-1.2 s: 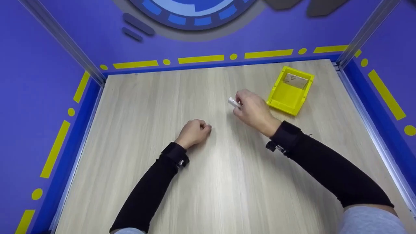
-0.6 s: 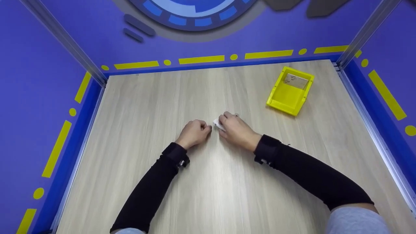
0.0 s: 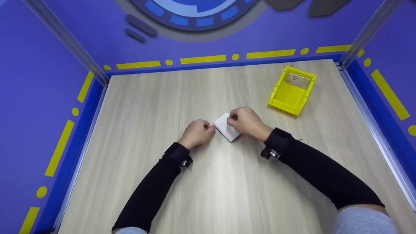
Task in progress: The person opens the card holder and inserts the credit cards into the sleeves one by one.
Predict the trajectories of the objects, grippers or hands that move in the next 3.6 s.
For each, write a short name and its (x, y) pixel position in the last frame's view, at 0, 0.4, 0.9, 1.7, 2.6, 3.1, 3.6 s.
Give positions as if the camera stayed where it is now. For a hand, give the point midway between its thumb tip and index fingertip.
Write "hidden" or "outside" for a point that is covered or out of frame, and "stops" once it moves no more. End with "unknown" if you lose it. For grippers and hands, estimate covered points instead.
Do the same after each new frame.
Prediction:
left hand: (214, 133) (220, 136) (222, 135) (221, 131) (223, 138) stops
right hand: (232, 123) (245, 130) (244, 132) (242, 138) (242, 128) (234, 130) (234, 131)

